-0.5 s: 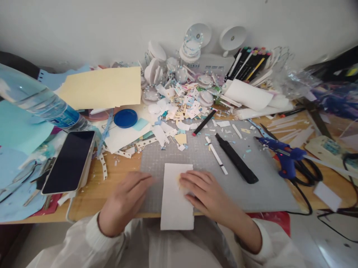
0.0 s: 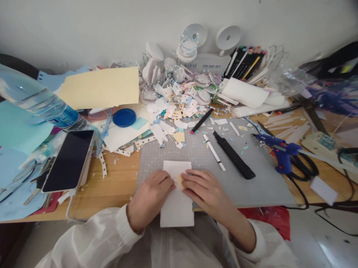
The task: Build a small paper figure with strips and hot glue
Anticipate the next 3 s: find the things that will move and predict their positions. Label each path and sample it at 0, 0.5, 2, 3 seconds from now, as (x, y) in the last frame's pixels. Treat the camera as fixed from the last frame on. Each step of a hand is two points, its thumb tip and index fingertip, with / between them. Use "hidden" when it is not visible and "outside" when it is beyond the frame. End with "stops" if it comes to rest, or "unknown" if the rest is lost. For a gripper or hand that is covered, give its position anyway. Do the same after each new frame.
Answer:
small pale yellow paper piece: (180, 179) (192, 173) (181, 173) (188, 189)
left hand: (173, 183)/(173, 187) (133, 150)/(140, 145) (171, 189)/(173, 171) (118, 163)/(105, 146)
right hand: (185, 192)/(180, 186) (197, 174)/(193, 173) (190, 176)/(185, 174) (196, 191)/(194, 188)

